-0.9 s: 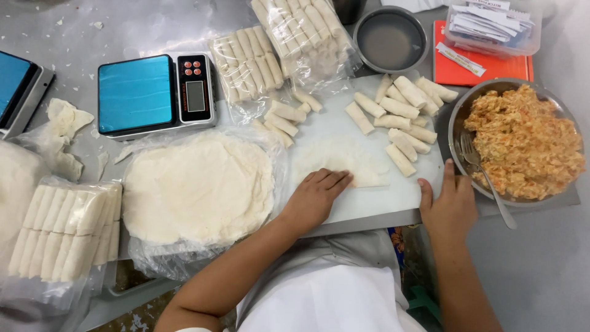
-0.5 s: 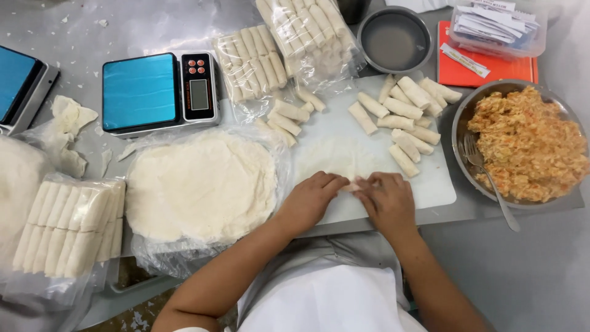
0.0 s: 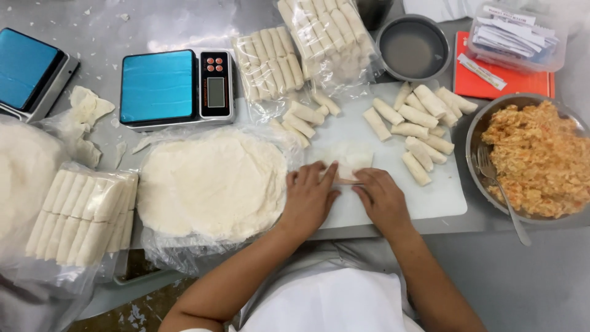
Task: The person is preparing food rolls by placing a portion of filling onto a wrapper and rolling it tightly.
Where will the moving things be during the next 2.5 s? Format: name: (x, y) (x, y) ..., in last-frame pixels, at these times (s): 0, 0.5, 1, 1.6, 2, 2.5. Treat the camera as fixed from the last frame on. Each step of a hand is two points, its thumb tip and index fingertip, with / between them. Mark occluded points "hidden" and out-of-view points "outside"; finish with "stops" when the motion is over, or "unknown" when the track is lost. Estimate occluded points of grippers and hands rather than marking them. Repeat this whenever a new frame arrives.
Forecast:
left hand: (335, 193)/(334, 165) (354, 223)/(355, 186) (352, 216)/(355, 185) (347, 213)/(351, 180) (333, 184)/(348, 168) (328, 170)/(342, 153)
right hand: (353, 185)/(354, 178) (352, 183)/(355, 154) (377, 118)/(382, 91) (354, 202)/(358, 177) (356, 183)/(353, 165) (356, 168)/(357, 155)

